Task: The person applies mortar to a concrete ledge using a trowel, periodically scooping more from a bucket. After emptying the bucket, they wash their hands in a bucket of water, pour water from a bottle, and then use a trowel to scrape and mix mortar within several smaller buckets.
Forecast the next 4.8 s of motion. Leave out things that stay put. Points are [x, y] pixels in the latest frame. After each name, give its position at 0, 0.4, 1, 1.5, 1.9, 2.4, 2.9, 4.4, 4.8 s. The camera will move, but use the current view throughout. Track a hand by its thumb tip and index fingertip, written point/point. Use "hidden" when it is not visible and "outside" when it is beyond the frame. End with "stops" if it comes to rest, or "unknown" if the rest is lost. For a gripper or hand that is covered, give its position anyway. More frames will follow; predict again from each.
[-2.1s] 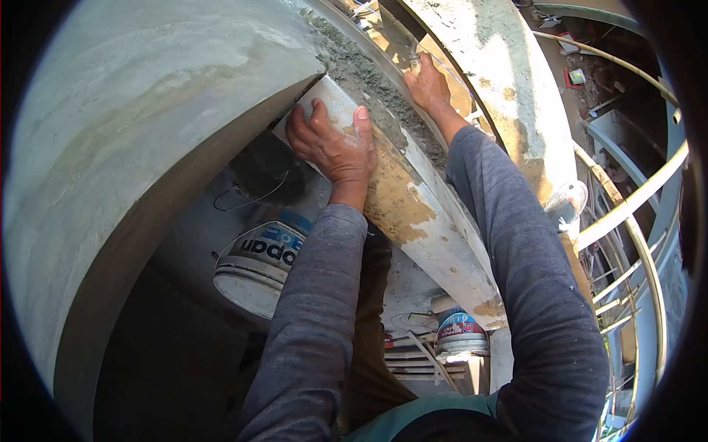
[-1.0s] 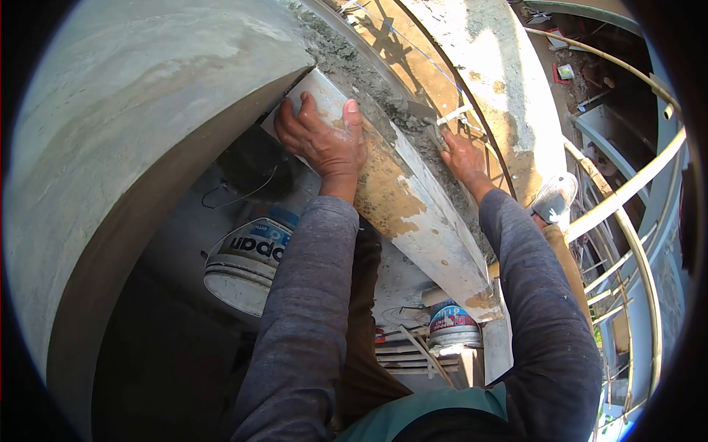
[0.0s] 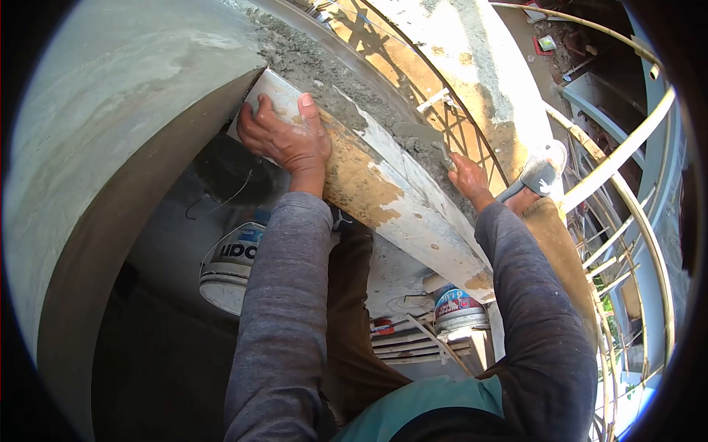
metal masonry trowel: [429, 141] [400, 105] [444, 147] [439, 147] [437, 154] [473, 183] [413, 125] [456, 201] [442, 157]
right hand: [449, 169]/[448, 149] [423, 136]/[422, 118] [457, 174]/[457, 158] [449, 176]/[451, 159] [451, 185]/[453, 168] [480, 211]/[484, 198] [438, 153]/[437, 138] [465, 212]/[475, 209] [457, 179]/[463, 171]

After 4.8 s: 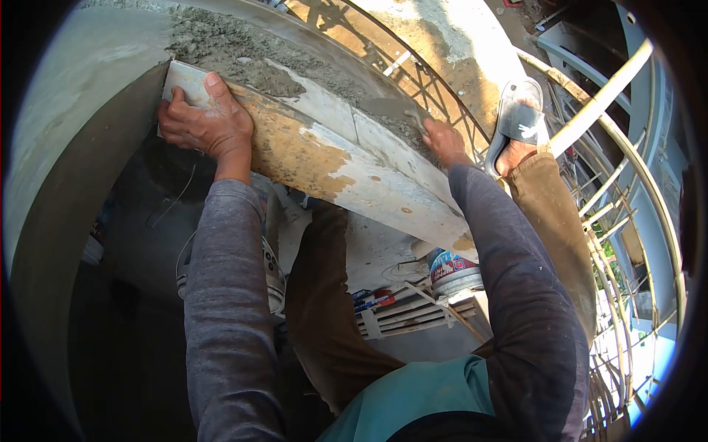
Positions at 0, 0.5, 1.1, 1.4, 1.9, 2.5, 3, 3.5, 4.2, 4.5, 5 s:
metal masonry trowel: [403, 112] [435, 146] [357, 51] [324, 59] [333, 52] [422, 116] [475, 195] [522, 291] [340, 222] [339, 267] [372, 264]
small gray mortar bucket with wire handle: [179, 170] [179, 170] [179, 170] [179, 170] [179, 170] [175, 178] [143, 288] [227, 335] [326, 197] [341, 216] [308, 216]
left hand: [222, 72]/[180, 89] [220, 70]/[179, 87] [217, 71]/[177, 87] [218, 71]/[178, 86] [207, 76]/[173, 87] [138, 234]/[148, 222] [119, 358]/[137, 355] [193, 418]/[227, 425] [249, 283]/[246, 257] [246, 297]/[248, 276] [240, 299]/[245, 281]
right hand: [423, 132]/[429, 123] [453, 169]/[455, 159] [370, 86]/[377, 75] [344, 85]/[351, 72] [354, 79]/[359, 65] [433, 188]/[450, 156] [454, 279]/[483, 238] [477, 357]/[509, 320] [371, 254]/[384, 238] [392, 295]/[406, 265] [442, 299]/[440, 263]

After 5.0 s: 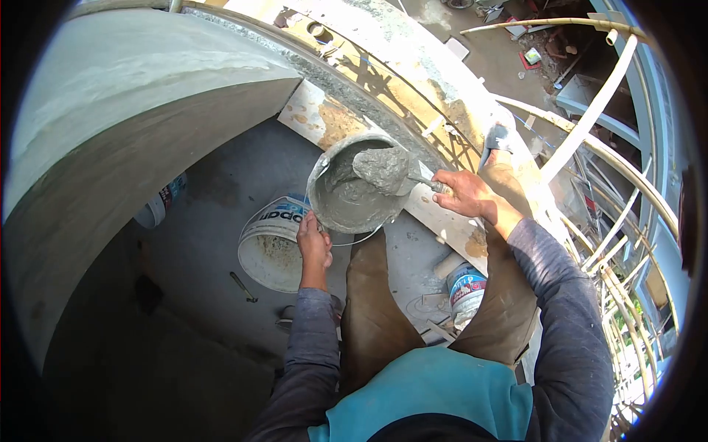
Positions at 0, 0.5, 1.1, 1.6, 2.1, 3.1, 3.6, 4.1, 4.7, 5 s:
metal masonry trowel: [398, 172] [444, 89] [440, 116] [382, 182] [387, 178] [453, 128] [383, 190] [390, 183] [480, 132] [456, 152]
small gray mortar bucket with wire handle: [362, 182] [348, 193] [356, 189] [377, 179] [357, 185] [357, 187] [379, 181] [356, 180] [335, 185] [339, 185]
left hand: [312, 213]/[316, 208] [311, 222]/[313, 218] [315, 218]/[319, 215] [342, 213]/[339, 211] [318, 214]/[316, 212] [323, 215]/[320, 215] [347, 214]/[340, 212] [314, 204]/[310, 202] [306, 205]/[305, 205] [308, 207]/[307, 208]
right hand: [437, 195]/[434, 178] [447, 120]/[455, 110] [457, 154]/[461, 138] [411, 194]/[413, 186] [426, 193]/[424, 180] [465, 162]/[472, 147] [408, 208]/[410, 197] [422, 208]/[420, 192] [471, 162]/[481, 154] [462, 181]/[468, 172]

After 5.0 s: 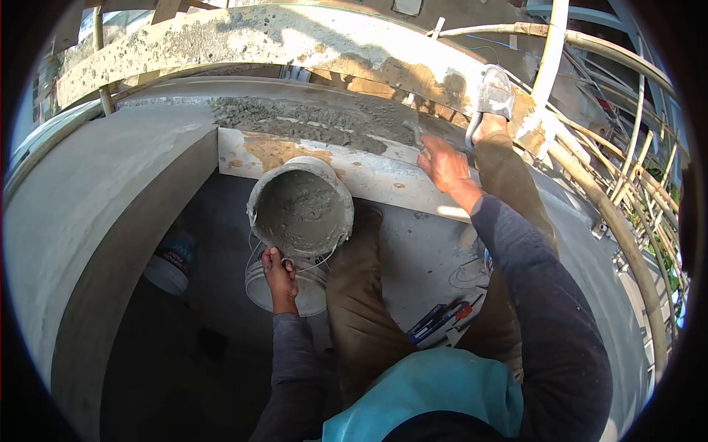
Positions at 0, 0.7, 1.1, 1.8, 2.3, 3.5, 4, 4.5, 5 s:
metal masonry trowel: [400, 124] [333, 204] [336, 195] [429, 140] [339, 167] [400, 143] [470, 137] [396, 166] [336, 206]
small gray mortar bucket with wire handle: [301, 208] [321, 203] [308, 205] [300, 208] [318, 201] [299, 206] [298, 207] [312, 203] [323, 201]
left hand: [272, 247]/[274, 246] [302, 249]/[300, 249] [274, 246]/[275, 244] [272, 246]/[273, 245] [293, 250]/[291, 248] [270, 245]/[271, 241] [270, 242]/[272, 241] [280, 248]/[282, 247] [300, 248]/[296, 245]
right hand: [421, 155]/[425, 140] [372, 214]/[370, 199] [383, 206]/[375, 188] [446, 172]/[448, 161] [376, 191]/[380, 178] [426, 173]/[427, 154] [470, 154]/[480, 143] [428, 201]/[432, 180] [368, 214]/[369, 201]

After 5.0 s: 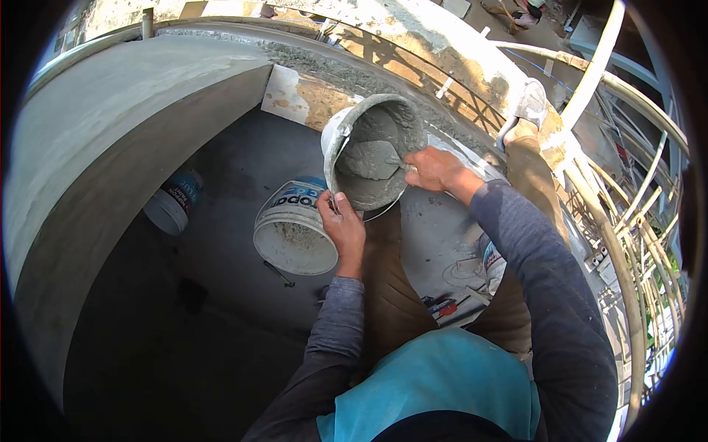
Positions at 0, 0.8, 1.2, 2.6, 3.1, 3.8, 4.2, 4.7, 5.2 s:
metal masonry trowel: [383, 160] [485, 97] [457, 111] [427, 114] [462, 104] [393, 128] [387, 163] [451, 74] [420, 51]
small gray mortar bucket with wire handle: [373, 151] [335, 159] [335, 159] [338, 158] [335, 159] [378, 148] [368, 147] [341, 159] [347, 159]
left hand: [341, 190]/[335, 188] [301, 186]/[301, 185] [301, 186]/[300, 185] [300, 186]/[302, 185] [301, 187]/[302, 186] [344, 189]/[340, 188] [327, 186]/[326, 185] [306, 190]/[306, 189] [309, 189]/[311, 190]
right hand: [412, 173]/[413, 163] [488, 130]/[495, 121] [465, 140]/[472, 133] [449, 150]/[449, 135] [463, 129]/[472, 121] [417, 161]/[421, 150] [426, 180]/[421, 165] [453, 113]/[461, 99] [437, 90]/[443, 78]

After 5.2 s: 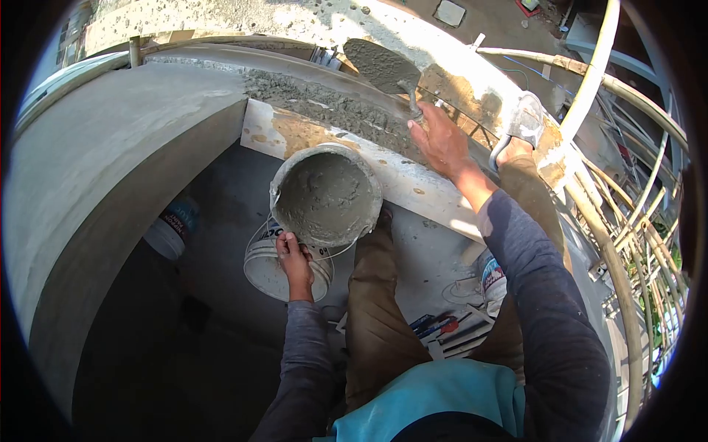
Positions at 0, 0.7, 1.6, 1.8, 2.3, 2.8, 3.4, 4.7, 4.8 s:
metal masonry trowel: [394, 76] [355, 210] [325, 84] [330, 64] [369, 159] [350, 195] [333, 38] [353, 207] [351, 179]
small gray mortar bucket with wire handle: [326, 196] [345, 189] [323, 195] [324, 194] [347, 182] [329, 188] [323, 196] [329, 187] [322, 197]
left hand: [288, 229]/[291, 229] [309, 232]/[305, 230] [281, 224]/[284, 223] [281, 224]/[284, 224] [314, 219]/[307, 219] [279, 221]/[282, 220] stops
right hand: [414, 120]/[421, 105] [395, 217]/[393, 200] [347, 105]/[348, 93] [358, 109]/[363, 89] [405, 184]/[402, 171] [401, 209]/[391, 190] [342, 72]/[354, 57] [404, 214]/[394, 196] [406, 205]/[393, 189]

